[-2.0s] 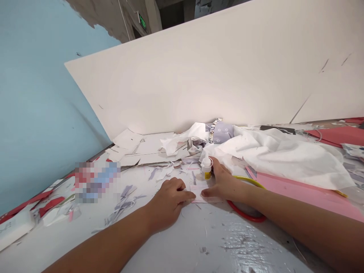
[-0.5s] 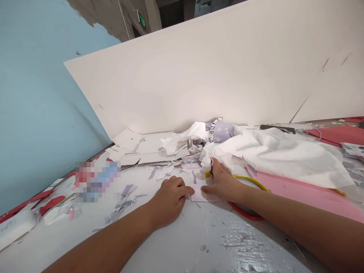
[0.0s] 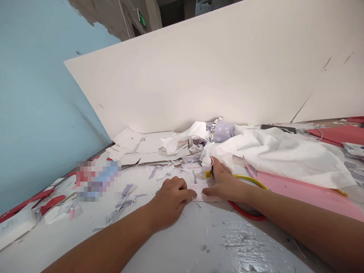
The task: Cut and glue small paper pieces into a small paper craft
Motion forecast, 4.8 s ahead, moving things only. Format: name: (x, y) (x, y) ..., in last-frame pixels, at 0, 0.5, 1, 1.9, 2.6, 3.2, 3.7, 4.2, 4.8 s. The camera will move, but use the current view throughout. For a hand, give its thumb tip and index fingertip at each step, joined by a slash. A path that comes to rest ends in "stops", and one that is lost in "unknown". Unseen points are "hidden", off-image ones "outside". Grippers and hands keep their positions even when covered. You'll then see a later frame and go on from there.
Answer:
left hand: (182, 197)/(195, 200) (186, 197)/(197, 201) (191, 198)/(200, 200) (183, 196)/(198, 196) (183, 196)/(198, 195) (185, 198)/(198, 199) (188, 198)/(199, 203) (184, 199)/(199, 198) (181, 198)/(195, 194)

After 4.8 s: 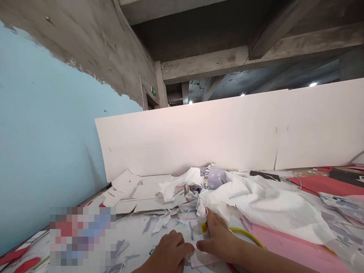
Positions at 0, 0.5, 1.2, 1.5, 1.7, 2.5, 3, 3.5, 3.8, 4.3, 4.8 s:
small glue bottle with yellow label: (203, 221) (203, 220) (203, 220) (203, 220) (203, 219) (203, 219) (203, 215) (209, 211) (200, 232) (201, 234) (203, 231)
small pale pink paper piece: (201, 258) (200, 260) (201, 262) (200, 261) (201, 260) (200, 255) (204, 251) (204, 251) hidden hidden hidden
small white paper piece: hidden hidden hidden hidden hidden hidden hidden (177, 238) (188, 260) (186, 254) (185, 249)
left hand: (177, 261)/(192, 255) (177, 261)/(193, 256) (181, 263)/(194, 261) (184, 259)/(194, 260) (183, 260)/(195, 260) (177, 260)/(192, 256) (176, 257)/(185, 260) (177, 240)/(182, 244) (181, 265)/(189, 260) (190, 255)/(182, 252) (190, 248)/(188, 237)
right hand: (202, 248)/(204, 208) (203, 255)/(205, 208) (202, 262)/(205, 209) (202, 264)/(205, 208) (201, 265)/(205, 208) (203, 251)/(204, 207) (202, 226)/(200, 209) (205, 219)/(204, 215) (195, 252)/(191, 237) (196, 258)/(197, 245) (194, 254)/(197, 244)

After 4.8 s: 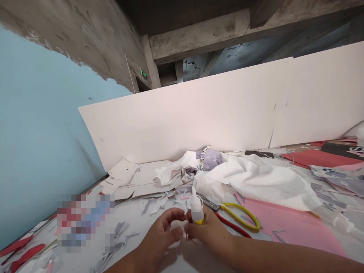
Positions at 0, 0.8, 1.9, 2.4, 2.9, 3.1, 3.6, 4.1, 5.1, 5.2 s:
small glue bottle with yellow label: (197, 210) (197, 207) (194, 211) (193, 215) (192, 216) (193, 218) (192, 209) (188, 199) stops
small white paper piece: (179, 227) (184, 234) (181, 227) (181, 228) (181, 226) (180, 225) (173, 213) (172, 213) (181, 222) (181, 222)
left hand: (184, 226)/(183, 216) (184, 223)/(177, 225) (177, 214)/(175, 221) (180, 219)/(178, 221) unknown
right hand: (188, 231)/(191, 222) (187, 221)/(191, 215) (185, 227)/(188, 220) (190, 231)/(185, 220) (190, 235)/(186, 223) (188, 231)/(185, 222) (189, 223)/(189, 209) (189, 202)/(193, 191) (189, 196)/(192, 195) (188, 196)/(192, 195)

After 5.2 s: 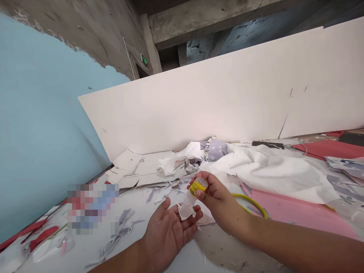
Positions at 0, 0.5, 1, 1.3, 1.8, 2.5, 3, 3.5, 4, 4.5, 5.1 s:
small glue bottle with yellow label: (196, 189) (194, 193) (196, 192) (195, 195) (196, 194) (196, 195) (198, 192) (199, 188) (202, 198) (209, 188) (225, 220)
small white paper piece: (186, 212) (186, 218) (186, 217) (186, 216) (186, 215) (185, 217) (184, 207) (185, 209) (189, 211) (183, 221) hidden
left hand: (173, 196)/(193, 201) (184, 205)/(195, 208) (177, 199)/(194, 205) (175, 196)/(196, 206) (179, 199)/(194, 205) (182, 206)/(188, 205) (183, 217)/(182, 200) (184, 212)/(183, 200) (186, 211)/(187, 200) (187, 221)/(192, 217) (194, 242)/(208, 234)
right hand: (194, 187)/(197, 185) (195, 190)/(197, 185) (194, 190)/(199, 184) (193, 194)/(199, 186) (195, 192)/(203, 187) (194, 194)/(202, 187) (196, 190)/(203, 185) (199, 185)/(202, 179) (197, 209)/(193, 191) (212, 202)/(202, 191) (240, 234)/(216, 226)

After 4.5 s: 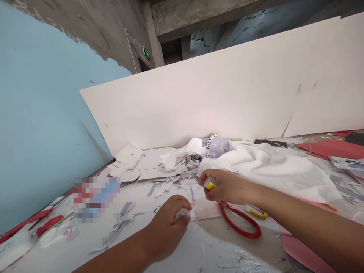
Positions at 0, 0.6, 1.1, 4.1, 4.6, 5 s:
small glue bottle with yellow label: (210, 184) (225, 215) (223, 204) hidden hidden (249, 158)
small white paper piece: (183, 215) hidden hidden (199, 220) (198, 219) (204, 217)
small white paper piece: hidden (238, 240) (230, 226) hidden hidden hidden
left hand: (187, 215)/(192, 211) (193, 235)/(207, 228) (194, 232)/(203, 235) (189, 221)/(194, 217) (189, 222)/(195, 222) (199, 234)/(207, 219)
right hand: (212, 198)/(202, 186) (239, 229)/(215, 220) (233, 218)/(209, 204) unknown

